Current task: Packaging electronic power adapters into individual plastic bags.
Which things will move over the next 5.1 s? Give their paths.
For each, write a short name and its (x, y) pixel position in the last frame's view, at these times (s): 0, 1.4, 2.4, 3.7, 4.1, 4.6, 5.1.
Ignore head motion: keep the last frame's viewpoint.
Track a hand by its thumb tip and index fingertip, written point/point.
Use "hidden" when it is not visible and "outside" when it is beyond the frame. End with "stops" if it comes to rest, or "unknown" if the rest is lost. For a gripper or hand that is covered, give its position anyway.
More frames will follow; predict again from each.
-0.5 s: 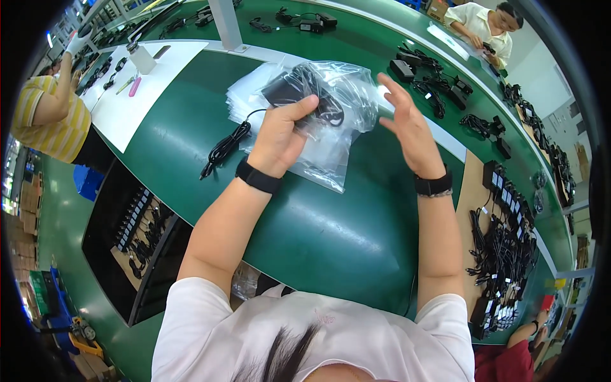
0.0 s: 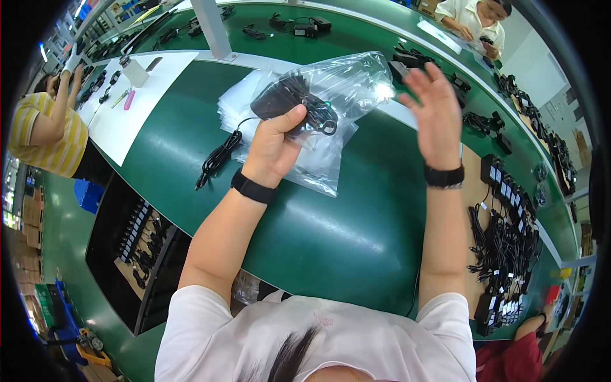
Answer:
black power adapter in clear plastic bag: (301, 99) (327, 125) (389, 65) stops
black power adapter with coiled cable: (399, 71) (399, 71) (429, 86) (229, 100) (271, 113) (284, 106) (213, 86)
left hand: (304, 109)/(307, 92) (311, 107)/(317, 114) (290, 98)/(286, 97) (208, 76)/(225, 72) (289, 96)/(282, 93) (314, 109)/(290, 95) (261, 85)/(225, 73)
right hand: (440, 80)/(431, 67) (339, 130)/(327, 125) (426, 94)/(438, 83) (314, 160)/(296, 149) (338, 110)/(331, 96) (318, 127)/(318, 88) (321, 105)/(313, 103)

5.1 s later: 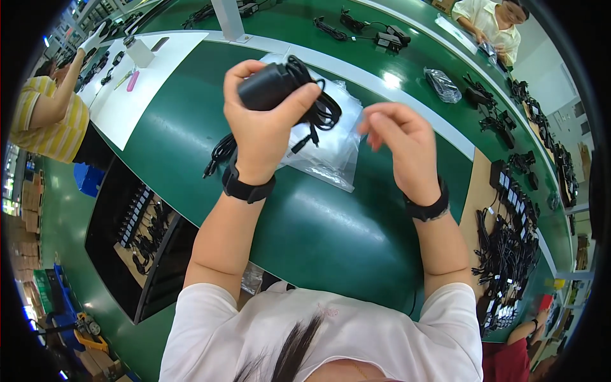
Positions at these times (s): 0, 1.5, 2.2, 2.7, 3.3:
black power adapter with coiled cable: (272, 88) (287, 97) (472, 39) (508, 69) (514, 72)
black power adapter with bundled cord: (221, 153) (221, 153) (296, 103) (284, 76) (285, 80)
left hand: (316, 87)/(269, 66) (316, 94)/(281, 82) (305, 115)/(298, 85) (286, 91)/(274, 77) (335, 124)/(330, 123)
right hand: (375, 116)/(362, 110) (345, 104)/(321, 89) (489, 63)/(483, 53) (535, 105)/(531, 87) (538, 105)/(532, 88)

